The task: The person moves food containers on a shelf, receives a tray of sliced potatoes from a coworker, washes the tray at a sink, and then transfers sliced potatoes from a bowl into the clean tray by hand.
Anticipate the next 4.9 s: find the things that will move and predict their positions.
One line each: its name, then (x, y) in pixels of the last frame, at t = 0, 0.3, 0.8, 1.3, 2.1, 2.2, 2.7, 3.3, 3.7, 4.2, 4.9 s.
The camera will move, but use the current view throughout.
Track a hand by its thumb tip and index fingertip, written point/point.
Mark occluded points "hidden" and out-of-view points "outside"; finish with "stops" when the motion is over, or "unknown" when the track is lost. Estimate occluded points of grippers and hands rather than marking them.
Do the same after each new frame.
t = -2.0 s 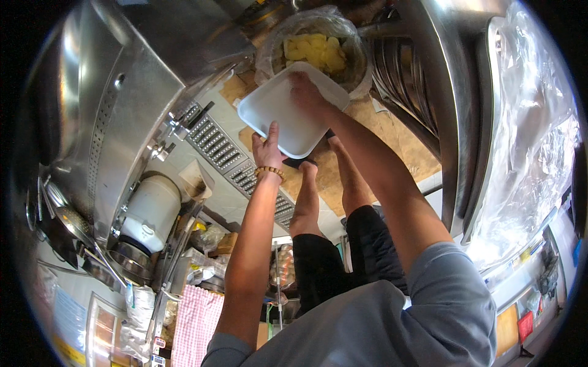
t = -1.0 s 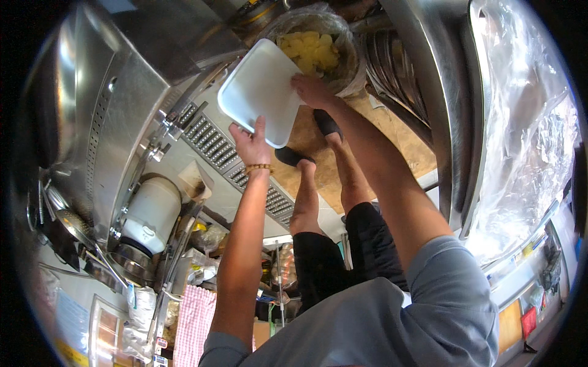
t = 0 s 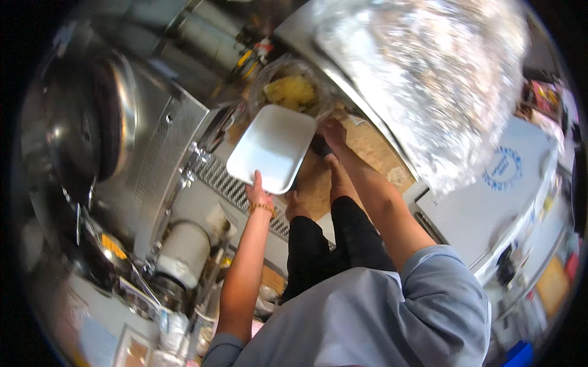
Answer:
white rectangular plastic tray: (272, 149) (271, 173) (363, 245) (377, 326) (378, 333) (377, 329) (376, 327) (381, 329) (384, 327) (370, 320) (369, 321)
left hand: (257, 169)/(251, 172) (243, 198)/(251, 193) (338, 254)/(334, 237) (392, 325)/(388, 317) (388, 332)/(388, 325) (388, 326)/(386, 320) (382, 325)/(382, 321) (386, 327)/(387, 325) (387, 326)/(389, 324) (380, 317)/(381, 312) (379, 317)/(380, 312)
right hand: (319, 125)/(324, 121) (367, 181)/(368, 177) (363, 287)/(362, 285) (324, 322)/(323, 319) (387, 342)/(388, 342) (390, 339)/(390, 339) (382, 325)/(379, 325) (378, 320)/(377, 321) (381, 318)/(378, 315) (366, 325)/(365, 325) (372, 324)/(373, 322)

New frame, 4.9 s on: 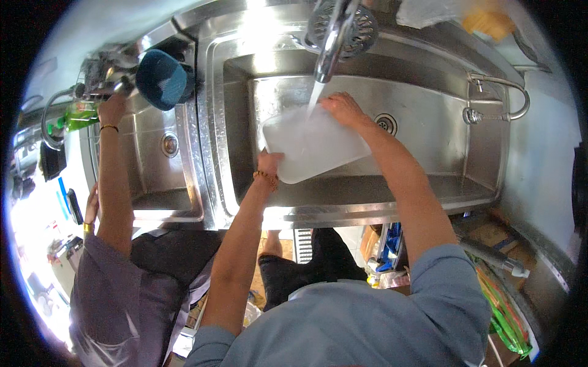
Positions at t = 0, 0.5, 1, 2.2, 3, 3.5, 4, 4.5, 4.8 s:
white rectangular plastic tray: (314, 141) (314, 137) (317, 138) (316, 138) (319, 131) (337, 110) (331, 110) (332, 109) (320, 108)
left hand: (282, 152)/(278, 146) (283, 148)/(281, 142) (283, 148)/(276, 143) (278, 148)/(277, 142) (282, 136)/(281, 128) (299, 134)/(293, 129) (291, 128)/(289, 129) (283, 130)/(287, 124) (301, 142)/(296, 125)
right hand: (325, 107)/(323, 104) (317, 108)/(312, 102) (320, 106)/(322, 103) (316, 105)/(313, 100) (358, 108)/(363, 105) (379, 124)/(378, 126) (374, 127)/(370, 129) (372, 132)/(368, 133) (353, 121)/(364, 123)

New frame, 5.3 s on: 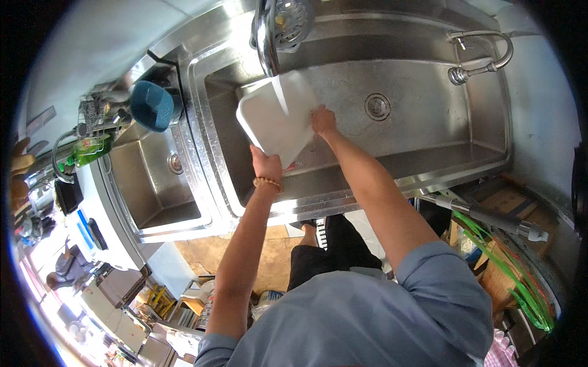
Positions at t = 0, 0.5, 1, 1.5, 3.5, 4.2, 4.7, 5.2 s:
white rectangular plastic tray: (278, 117) (305, 116) (282, 106) (302, 118) (320, 114) (315, 123) (311, 121) (292, 116)
left hand: (274, 157)/(267, 142) (288, 157)/(281, 135) (299, 142)/(285, 121) (308, 94)/(304, 78) (319, 149)/(310, 128) (277, 149)/(271, 138) (287, 152)/(274, 132) (281, 151)/(259, 130)
right hand: (311, 117)/(318, 114) (268, 115)/(285, 98) (278, 115)/(286, 120) (314, 92)/(301, 99) (332, 86)/(318, 92) (354, 111)/(352, 111) (278, 109)/(297, 95) (297, 105)/(307, 96)

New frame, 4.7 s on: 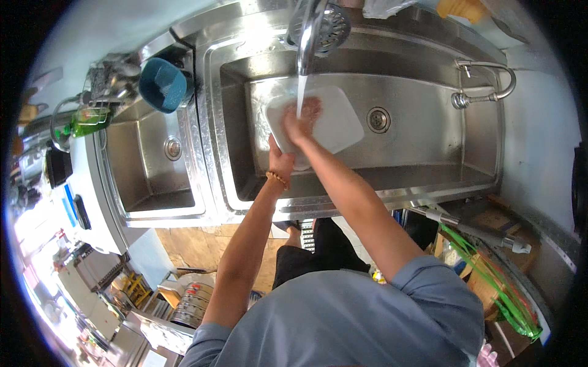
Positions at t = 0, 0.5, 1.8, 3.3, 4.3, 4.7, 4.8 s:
white rectangular plastic tray: (314, 125) (297, 118) (324, 125) (304, 139) (318, 113) (278, 113) (288, 112)
left hand: (288, 153)/(277, 131) (283, 151)/(264, 128) (284, 126)/(274, 114) (271, 149)/(258, 121) (292, 148)/(290, 121) (278, 149)/(267, 129) (281, 148)/(272, 127)
right hand: (283, 110)/(303, 99) (302, 108)/(312, 101) (364, 122)/(363, 118) (321, 107)/(333, 100) (357, 117)/(358, 121) (298, 136)/(303, 128) (314, 118)/(321, 114)

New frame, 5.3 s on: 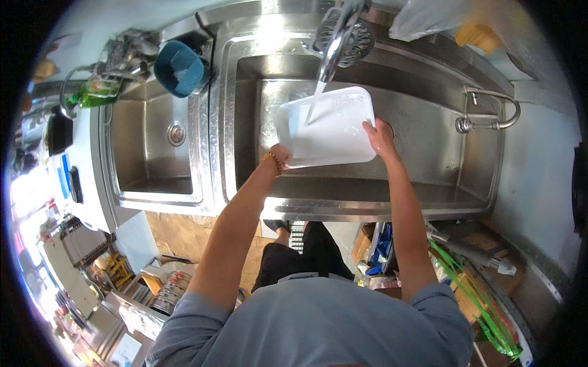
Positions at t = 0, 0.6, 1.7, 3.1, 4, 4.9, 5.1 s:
white rectangular plastic tray: (326, 128) (321, 119) (316, 115) (310, 123) (302, 120) (279, 131) (306, 164)
left hand: (290, 151)/(291, 150) (320, 136)/(311, 114) (304, 131)/(299, 120) (279, 142)/(280, 126) (278, 147)/(275, 120) (264, 159)/(260, 130) (291, 178)/(298, 156)
right hand: (366, 122)/(369, 122) (318, 106)/(318, 111) (341, 113)/(349, 114) (344, 119)/(349, 121) (313, 117)/(318, 114) (318, 119)/(328, 111) (344, 116)/(338, 109)

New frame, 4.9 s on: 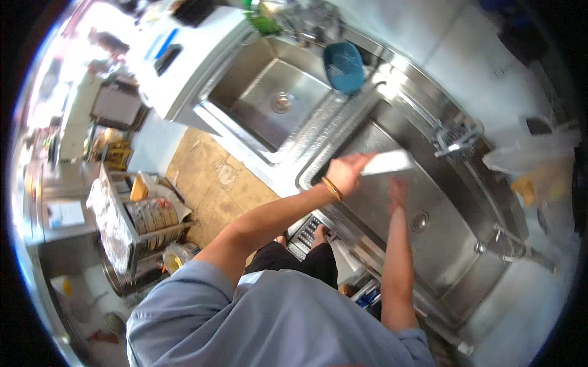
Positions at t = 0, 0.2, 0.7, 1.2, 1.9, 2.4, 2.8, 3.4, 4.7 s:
white rectangular plastic tray: (384, 163) (390, 196) (404, 219) (411, 221) (411, 205) (397, 171) (391, 164) (399, 190) (369, 160)
left hand: (358, 173)/(374, 153) (371, 198)/(391, 187) (388, 216)/(398, 212) (390, 201)/(396, 195) (392, 184)/(395, 179) (369, 168)/(367, 154) (355, 143)/(353, 134) (363, 183)/(376, 170) (341, 161)/(345, 141)
right hand: (395, 176)/(401, 176) (412, 187)/(409, 179) (422, 202)/(423, 195) (429, 191)/(431, 183) (422, 205)/(428, 201) (386, 175)/(390, 167) (350, 194)/(358, 174) (412, 186)/(412, 182) (375, 186)/(379, 172)

